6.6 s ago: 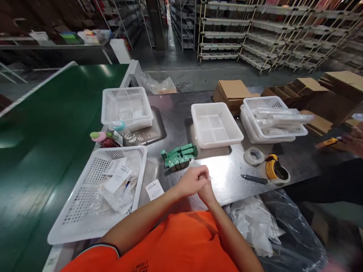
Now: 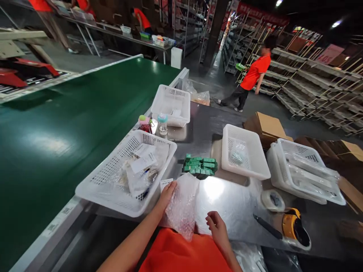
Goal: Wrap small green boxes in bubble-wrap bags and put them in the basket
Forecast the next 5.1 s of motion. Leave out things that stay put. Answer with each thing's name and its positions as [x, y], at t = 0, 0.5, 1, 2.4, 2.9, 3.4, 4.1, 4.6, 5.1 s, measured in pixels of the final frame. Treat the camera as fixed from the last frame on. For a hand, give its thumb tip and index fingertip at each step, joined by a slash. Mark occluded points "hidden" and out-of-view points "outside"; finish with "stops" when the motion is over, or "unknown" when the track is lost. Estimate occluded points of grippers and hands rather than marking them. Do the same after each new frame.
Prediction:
pair of small green boxes: hidden [210, 169] [218, 183] [235, 210] [239, 212] [238, 206] [221, 206] [215, 210] [210, 200]
clear bubble-wrap bag: [181, 204] [175, 185] [175, 182] hidden [168, 188] [140, 172] stops
left hand: [176, 181]/[177, 187] [169, 176]/[170, 177] [168, 179]/[167, 173] unknown
right hand: [206, 216]/[207, 217] [205, 178]/[203, 167] [221, 180]/[218, 179] [233, 198]/[229, 201] [233, 207]/[231, 198] [231, 202]/[230, 201] [216, 210]/[214, 217] [208, 210]/[210, 220] [222, 200]/[212, 200]

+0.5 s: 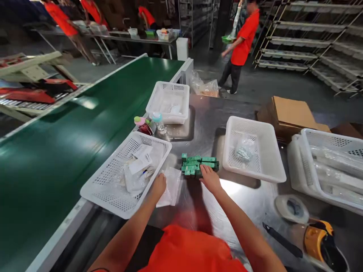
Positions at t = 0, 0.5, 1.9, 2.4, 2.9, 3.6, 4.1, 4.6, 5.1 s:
pair of small green boxes: [208, 169] [214, 186] [224, 225] [231, 227] [229, 219] [202, 221] [195, 224] [192, 210] [195, 204]
clear bubble-wrap bag: [170, 186] [172, 182] hidden [162, 189] [133, 173] [129, 174] stops
right hand: [201, 180]/[199, 168] [216, 184]/[215, 182] [222, 211]/[219, 213] [222, 220]/[224, 206] [220, 214]/[221, 211] [196, 224]/[194, 231] [194, 220]/[190, 234] [206, 211]/[199, 208] [197, 209]/[204, 199]

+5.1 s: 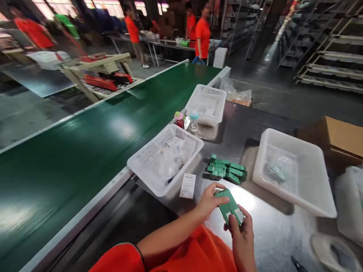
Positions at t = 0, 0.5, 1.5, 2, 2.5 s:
pair of small green boxes: [229, 207] [224, 218] [238, 221] [246, 222] [238, 216]
clear bubble-wrap bag: [166, 159] [166, 159] [171, 153] hidden hidden
left hand: [232, 199]/[226, 188] [231, 211]/[227, 204] [174, 160]/[166, 158] unknown
right hand: [232, 212]/[236, 206] [221, 219]/[232, 215] unknown

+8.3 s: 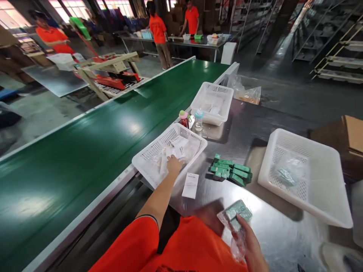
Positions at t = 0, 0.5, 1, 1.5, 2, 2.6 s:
pair of small green boxes: [238, 215] [243, 219] [249, 219] [243, 229] [248, 235] [243, 229]
clear bubble-wrap bag: [236, 224] [242, 228] [246, 231] [241, 237] [248, 245] [243, 241]
clear bubble-wrap bag: [169, 161] [169, 162] [167, 152] [221, 200] [226, 213] [224, 196]
left hand: [180, 160]/[173, 158] [169, 165]/[169, 165] [178, 154]/[171, 159] [229, 219]/[227, 218] [230, 212]/[227, 211] [227, 221]/[235, 217]
right hand: [234, 214]/[235, 218] [239, 222]/[240, 223] [245, 226]/[245, 224] [240, 235]/[240, 225] [242, 242]/[242, 233] [243, 229]/[240, 225]

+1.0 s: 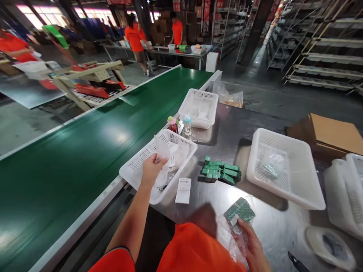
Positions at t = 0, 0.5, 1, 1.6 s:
pair of small green boxes: [239, 213] [235, 223] [240, 228] [235, 224]
clear bubble-wrap bag: [238, 224] [233, 231] [241, 238] [236, 235]
clear bubble-wrap bag: [157, 157] [214, 199] [219, 211] [216, 195]
left hand: [168, 158]/[162, 163] [222, 216]/[220, 216] [222, 209]/[219, 208] [220, 218]/[228, 214]
right hand: [236, 220]/[237, 218] [232, 229]/[232, 220] [235, 236]/[234, 227] [235, 223]/[232, 221]

